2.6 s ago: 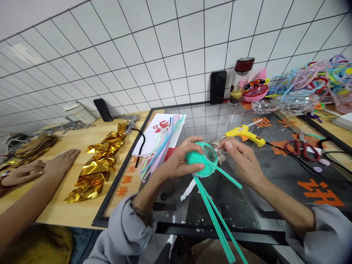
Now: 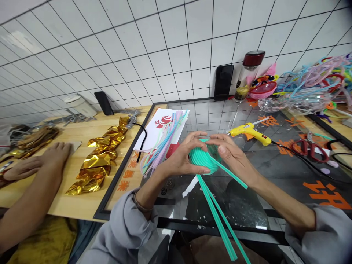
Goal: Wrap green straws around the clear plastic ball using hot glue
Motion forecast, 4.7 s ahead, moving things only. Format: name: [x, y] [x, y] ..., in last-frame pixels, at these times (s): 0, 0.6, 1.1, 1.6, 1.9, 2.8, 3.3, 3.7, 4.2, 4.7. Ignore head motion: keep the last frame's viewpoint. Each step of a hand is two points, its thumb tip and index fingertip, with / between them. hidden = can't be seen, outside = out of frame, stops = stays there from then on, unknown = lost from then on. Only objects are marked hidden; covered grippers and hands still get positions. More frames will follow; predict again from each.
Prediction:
left hand: [210, 175]/[207, 154] [209, 173]/[206, 152] [209, 173]/[204, 152] [209, 172]/[204, 152] [208, 167]/[204, 152] [207, 159]/[201, 153] [207, 160]/[200, 153] [205, 156]/[201, 153] [205, 161]/[201, 152] [205, 161]/[201, 152]
right hand: [218, 146]/[204, 144] [228, 148]/[217, 147] [219, 161]/[215, 163] [221, 158]/[213, 161] [221, 158]/[213, 161] [218, 160]/[211, 163] [221, 155]/[217, 159] [221, 154]/[218, 155] [218, 159]/[217, 158] [212, 160]/[217, 160]

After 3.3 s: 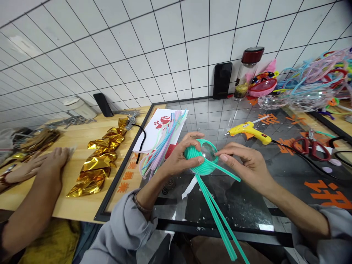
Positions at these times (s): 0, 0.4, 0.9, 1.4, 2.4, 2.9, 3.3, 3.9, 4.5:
right hand: [220, 156]/[215, 160] [219, 155]/[217, 155] [216, 160]/[216, 158] [210, 161]/[216, 161] [214, 162]/[218, 166] [220, 158]/[226, 161] [221, 155]/[227, 162] [227, 158]/[235, 164] [228, 155]/[228, 163]

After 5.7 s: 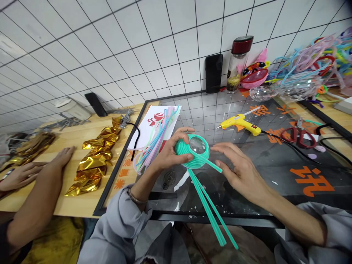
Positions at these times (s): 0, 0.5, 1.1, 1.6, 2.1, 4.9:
right hand: [220, 161]/[210, 153] [212, 170]/[207, 152] [206, 155]/[201, 156] [209, 154]/[197, 157] [208, 155]/[196, 158] unknown

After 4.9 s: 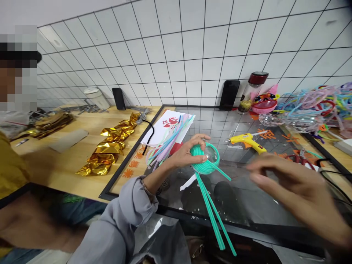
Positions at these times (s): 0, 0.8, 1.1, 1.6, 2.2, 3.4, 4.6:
left hand: [208, 160]/[203, 153] [207, 160]/[203, 153] [207, 159]/[202, 153] [204, 153]/[202, 153] [205, 161]/[201, 153] [206, 164]/[201, 153] [207, 165]/[204, 154]

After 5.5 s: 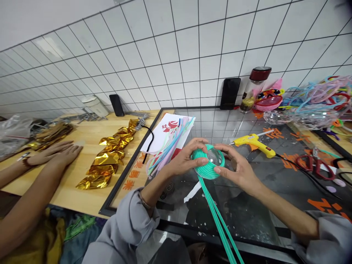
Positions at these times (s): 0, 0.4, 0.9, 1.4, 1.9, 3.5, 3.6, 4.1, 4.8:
right hand: [213, 167]/[213, 150] [216, 166]/[216, 164] [217, 166]/[211, 168] [218, 166]/[211, 169] [215, 168]/[211, 168] [227, 248]/[216, 251] [226, 188]/[226, 189] [223, 165]/[216, 166] [225, 160]/[215, 170]

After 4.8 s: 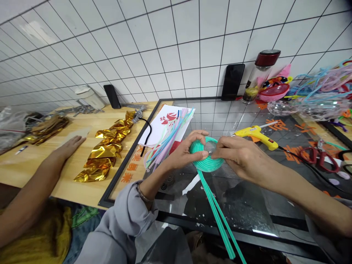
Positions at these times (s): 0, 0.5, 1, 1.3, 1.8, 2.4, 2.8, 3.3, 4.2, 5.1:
yellow hot glue gun: [255, 133] [255, 133] [255, 133] [255, 133] [255, 133] [255, 133] [255, 133] [255, 133] [254, 133] [253, 123]
left hand: [208, 154]/[203, 148] [207, 154]/[204, 148] [206, 154]/[203, 144] [206, 153]/[202, 146] [205, 153]/[202, 146] [211, 165]/[207, 142] [211, 165]/[206, 143] [210, 164]/[206, 143] [212, 170]/[205, 142] [212, 167]/[203, 141]
right hand: [226, 153]/[214, 163] [227, 155]/[210, 160] [224, 154]/[211, 160] [224, 155]/[211, 159] [224, 154]/[211, 158] [222, 155]/[214, 157] [214, 162]/[213, 157] [212, 165]/[212, 156] [247, 138]/[259, 138] [249, 133]/[257, 128]

